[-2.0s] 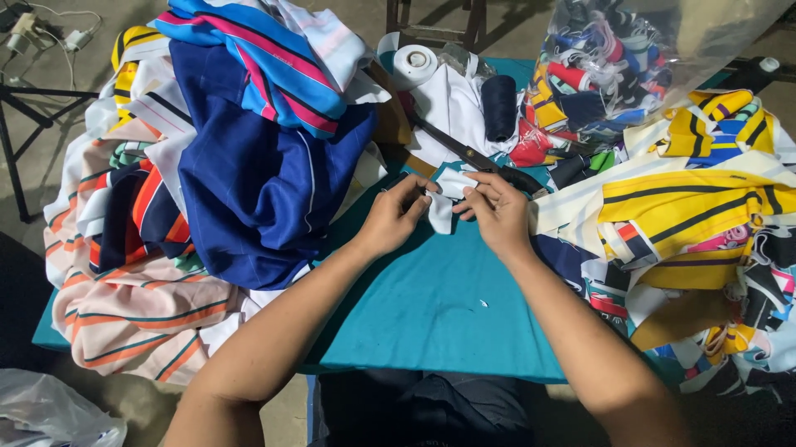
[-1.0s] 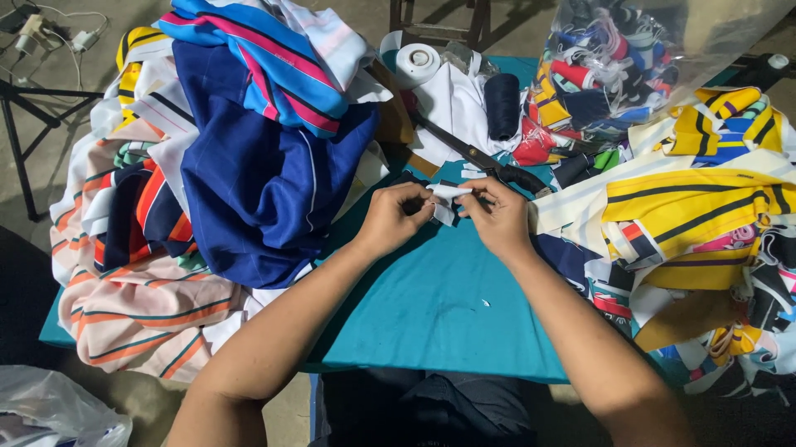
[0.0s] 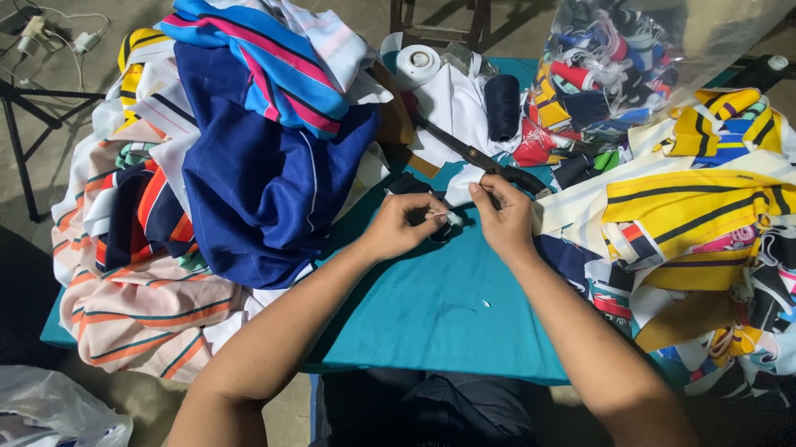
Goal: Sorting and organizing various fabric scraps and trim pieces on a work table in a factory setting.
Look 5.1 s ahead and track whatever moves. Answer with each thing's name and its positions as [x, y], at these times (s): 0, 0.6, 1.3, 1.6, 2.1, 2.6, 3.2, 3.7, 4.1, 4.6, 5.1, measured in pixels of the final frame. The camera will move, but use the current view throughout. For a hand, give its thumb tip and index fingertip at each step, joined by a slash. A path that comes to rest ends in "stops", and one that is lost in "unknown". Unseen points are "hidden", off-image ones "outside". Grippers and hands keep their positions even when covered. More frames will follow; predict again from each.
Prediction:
black and white fabric strip: [456, 199] [448, 200] [487, 191] [523, 201] [478, 202] [494, 256] [476, 235] [450, 236] stops
left hand: [442, 214]/[451, 215] [431, 192]/[433, 192] [385, 157]/[382, 157] [313, 106]/[295, 108] [218, 166]/[221, 160] [429, 270]/[430, 263] [488, 195]/[486, 185] [444, 185]/[442, 175] [441, 190]/[444, 182] stops
right hand: [473, 181]/[470, 189] [466, 190]/[462, 191] [584, 150]/[581, 164] outside [710, 179]/[713, 177] [601, 163]/[598, 148] [493, 191]/[484, 183] [445, 195]/[442, 194] [450, 197]/[445, 208] [455, 196]/[451, 211] [456, 191]/[455, 213]

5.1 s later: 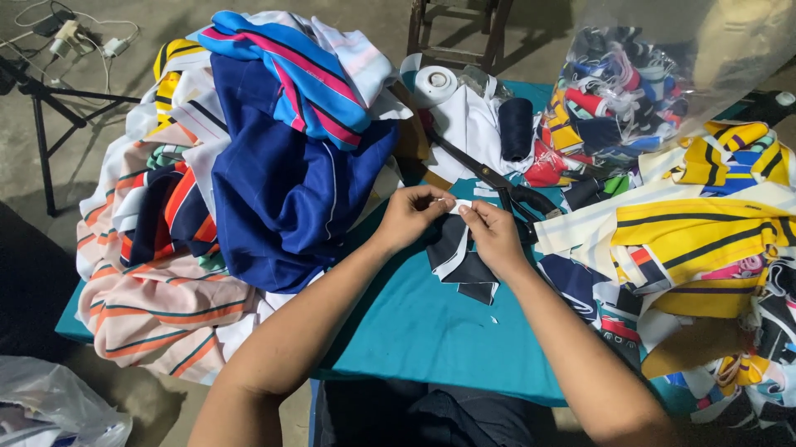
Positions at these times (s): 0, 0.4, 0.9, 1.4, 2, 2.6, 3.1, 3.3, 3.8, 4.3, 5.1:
black and white fabric strip: [459, 253] [458, 254] [461, 254] [460, 254] [456, 256] [458, 259] [453, 252] [451, 242] [448, 234] [446, 229] [467, 231]
left hand: [449, 203]/[455, 200] [447, 202]/[454, 201] [453, 207]/[460, 204] [453, 209]/[458, 204] [451, 208]/[457, 203] [448, 206]/[456, 205] [442, 191]/[445, 194] [424, 176]/[429, 175] [414, 167]/[421, 167] [404, 163]/[410, 162] [403, 146]/[410, 146]
right hand: [465, 207]/[463, 228] [464, 205]/[460, 221] [463, 208]/[459, 224] [460, 210]/[462, 224] [459, 217]/[458, 220] [463, 221]/[461, 215] [504, 270]/[514, 221] [501, 250]/[492, 214] [456, 257]/[461, 246] [468, 270]/[459, 272] [525, 313]/[535, 326]

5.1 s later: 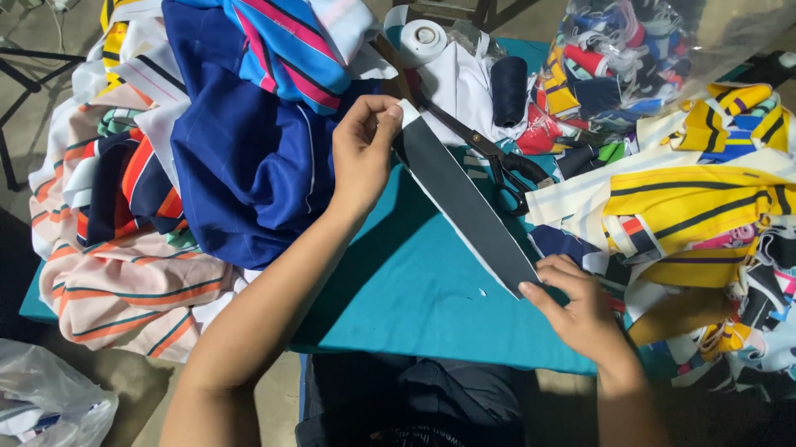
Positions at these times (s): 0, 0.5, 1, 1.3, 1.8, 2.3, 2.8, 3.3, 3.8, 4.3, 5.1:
black and white fabric strip: [463, 201] [465, 207] [479, 227] [467, 225] [459, 243] [480, 228] [473, 240] [451, 243] [404, 242] [423, 239] [459, 236]
left hand: [393, 106]/[402, 106] [378, 104]/[387, 105] [421, 137]/[429, 136] [380, 153]/[386, 149] [358, 203]/[367, 201] [377, 201]/[387, 203] [375, 222]/[382, 219] [374, 229]/[383, 224] [377, 230]/[384, 225] [392, 224]/[382, 222] [446, 213]/[446, 212]
right hand: [521, 286]/[531, 299] [548, 295]/[547, 295] [532, 270]/[530, 293] [554, 277]/[553, 296] [548, 266]/[551, 242] [566, 242]/[565, 242] [559, 243]/[562, 243] [518, 226]/[521, 204] [397, 228]/[392, 206] [454, 233]/[450, 192] [467, 229]/[467, 232]

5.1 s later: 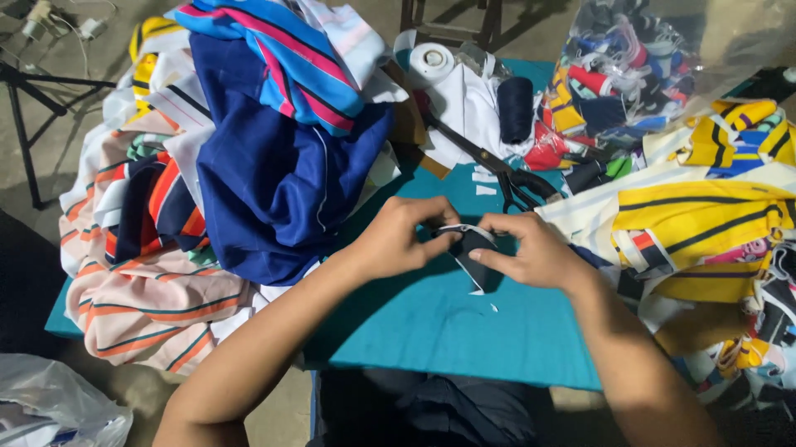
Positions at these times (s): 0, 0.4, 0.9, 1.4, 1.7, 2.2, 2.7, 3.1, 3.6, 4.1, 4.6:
black and white fabric strip: [468, 253] [460, 230] [459, 230] [459, 234] [459, 235] [462, 225] [459, 231] [435, 234] [445, 242] [465, 240] [467, 238]
left hand: [455, 231]/[454, 230] [432, 226]/[437, 213] [437, 224]/[457, 212] [440, 229]/[444, 227] [438, 232]/[440, 229] [435, 235]/[435, 229] [433, 226]/[435, 227] [435, 213]/[433, 230] [440, 243]/[442, 240] [452, 238]/[459, 231] [452, 238]/[454, 238]
right hand: [475, 246]/[475, 249] [478, 228]/[478, 231] [481, 226]/[478, 220] [485, 228]/[479, 231] [490, 229]/[484, 230] [492, 219]/[496, 211] [489, 222]/[487, 216] [444, 234]/[446, 226] [462, 239]/[456, 206] [468, 241]/[469, 240] [471, 239]/[473, 240]

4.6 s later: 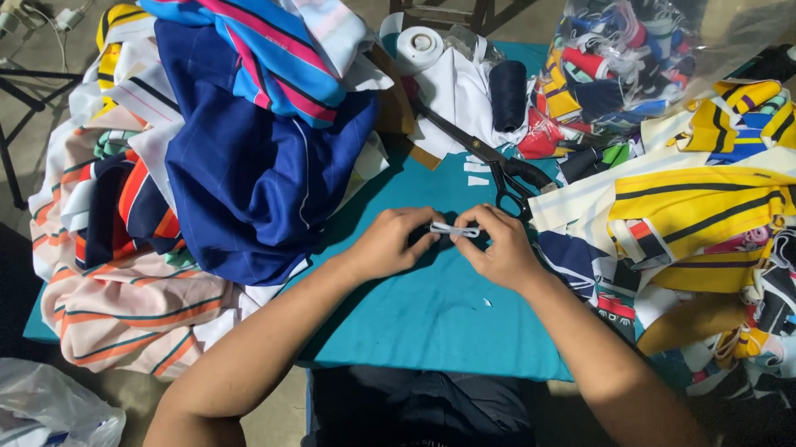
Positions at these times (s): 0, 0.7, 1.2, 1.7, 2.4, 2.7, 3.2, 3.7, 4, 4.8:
black and white fabric strip: [454, 232] [454, 233] [448, 239] [441, 239] [440, 246] [442, 244] [446, 236] [448, 234] [454, 229] [454, 238]
right hand: [459, 233]/[461, 234] [461, 231]/[457, 231] [454, 237]/[449, 235] [452, 244]/[446, 244] [452, 238]/[444, 238] [455, 236]/[447, 233] [456, 229]/[446, 227] [451, 236]/[450, 222] [459, 227]/[457, 227] [452, 237]/[448, 237]

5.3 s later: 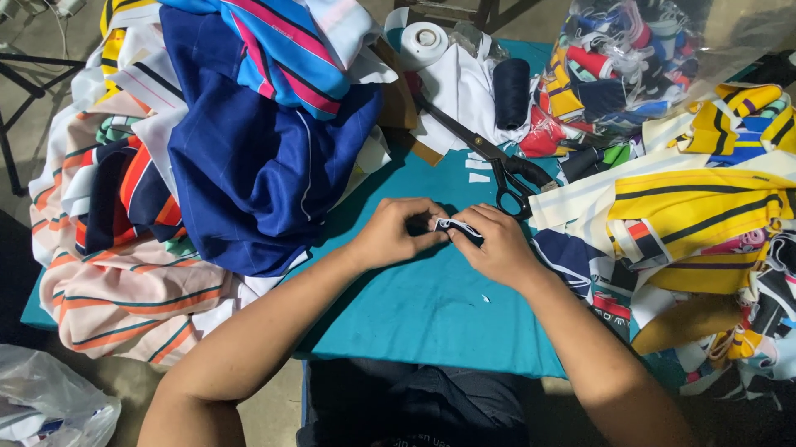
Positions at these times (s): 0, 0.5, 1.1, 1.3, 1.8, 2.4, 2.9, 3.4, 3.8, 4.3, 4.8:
black and white fabric strip: [458, 230] [452, 229] [452, 227] [452, 226] [446, 223] [455, 238] [448, 240] [446, 226] [443, 227] [448, 219] [445, 219]
left hand: [449, 240]/[448, 223] [436, 229]/[436, 223] [436, 223]/[447, 218] [435, 221]/[447, 217] [424, 215]/[437, 212] [446, 237]/[452, 207] [442, 235]/[442, 225] [440, 222]/[443, 216] [436, 220]/[442, 210] [438, 224]/[441, 208] [439, 225]/[447, 204]
right hand: [451, 226]/[450, 230] [458, 228]/[452, 225] [465, 225]/[457, 223] [467, 225]/[461, 221] [464, 222]/[458, 221] [459, 226]/[455, 227] [454, 228]/[446, 228] [450, 229]/[441, 217] [453, 226]/[443, 209] stops

